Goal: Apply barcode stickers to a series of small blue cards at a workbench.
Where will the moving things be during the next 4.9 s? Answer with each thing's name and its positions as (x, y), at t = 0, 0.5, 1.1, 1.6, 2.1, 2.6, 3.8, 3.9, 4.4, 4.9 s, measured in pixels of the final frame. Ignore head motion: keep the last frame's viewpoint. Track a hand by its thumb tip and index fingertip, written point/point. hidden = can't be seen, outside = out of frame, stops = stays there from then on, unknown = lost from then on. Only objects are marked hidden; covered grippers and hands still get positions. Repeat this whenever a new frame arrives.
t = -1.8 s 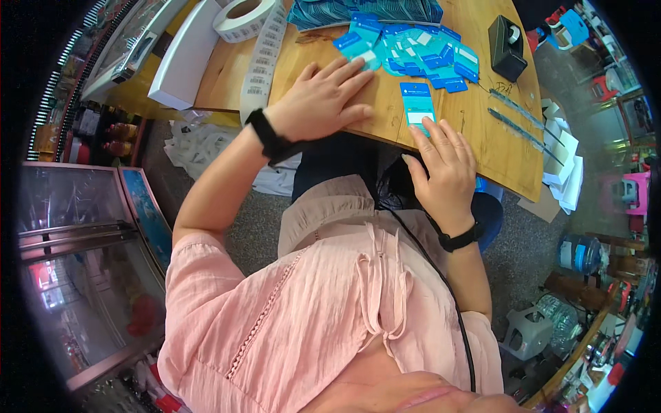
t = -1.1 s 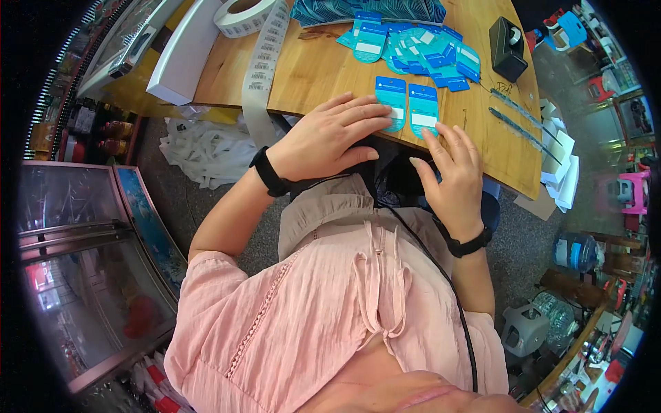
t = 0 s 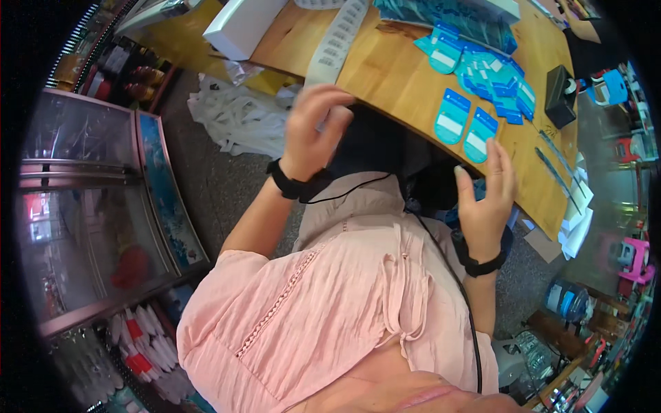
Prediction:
small blue card: (480, 135) (480, 135) (480, 135) (480, 135) (480, 135) (480, 135) (480, 138) (480, 138) (479, 140) (464, 179)
barcode sticker roll with trailing strip: (336, 46) (331, 65) (344, 63) (332, 41) stops
white barcode sticker: hidden hidden (361, 163) (381, 165) (436, 161) (490, 163) (477, 150) (477, 149) (477, 148) (467, 190)
left hand: (344, 115)/(344, 94) (315, 122)/(317, 122) (356, 132)/(362, 123) (319, 110)/(306, 84) (423, 154)/(418, 151) (451, 155)/(457, 140) (446, 175)/(468, 154) (446, 175)/(469, 155) (443, 171)/(469, 156) (433, 162)/(459, 140)
right hand: (464, 170)/(489, 140) (422, 168)/(424, 149) (374, 167)/(372, 156) (395, 174)/(397, 168) (453, 164)/(452, 146) (500, 171)/(498, 167) (490, 146)/(488, 150) (490, 145)/(488, 150) (492, 150)/(503, 138) (480, 204)/(479, 184)

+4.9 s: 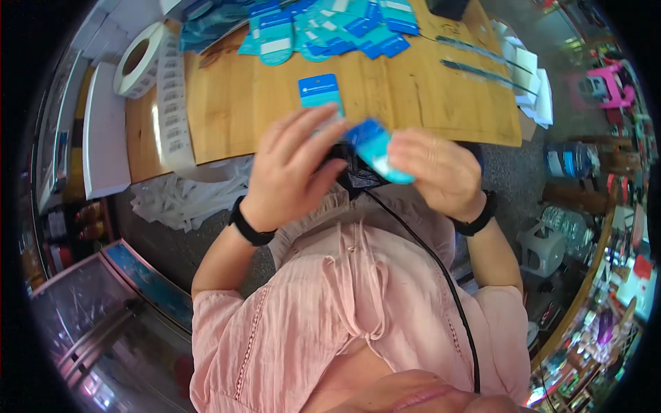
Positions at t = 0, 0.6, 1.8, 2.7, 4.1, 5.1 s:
barcode sticker roll with trailing strip: (171, 100) (171, 100) (138, 151) (178, 118) (220, 135) (177, 120)
white barcode sticker: hidden hidden hidden hidden (249, 200) (337, 173)
left hand: (334, 159)/(341, 122) (304, 168)/(296, 139) (156, 219)/(160, 213) (185, 178)/(179, 159) (263, 220)/(260, 205) (320, 183)/(314, 178)
right hand: (410, 166)/(393, 151) (420, 156)/(420, 133) (385, 175)/(377, 155) (412, 180)/(408, 162) (264, 204)/(252, 200) (354, 169)/(351, 159)

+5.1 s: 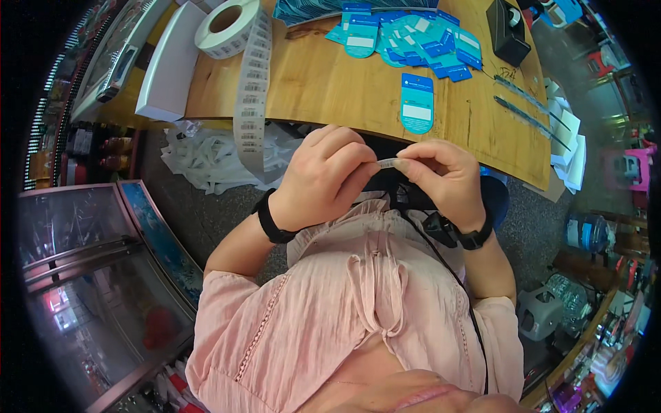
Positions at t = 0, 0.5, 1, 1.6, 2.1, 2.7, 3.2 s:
white barcode sticker: (386, 163) (447, 133) (430, 116) (429, 115) (425, 116) (419, 114) hidden
left hand: (369, 167)/(367, 160) (398, 155)/(412, 129) (403, 158)/(418, 129) (405, 156)/(418, 130) (403, 158)/(417, 130) (393, 159)/(417, 128) (391, 154)/(410, 124)
right hand: (401, 166)/(401, 156) (461, 139)/(459, 134) (446, 111)/(445, 116) (442, 110)/(441, 115) (438, 110)/(438, 116) (426, 112)/(435, 116) (412, 157)/(418, 117)

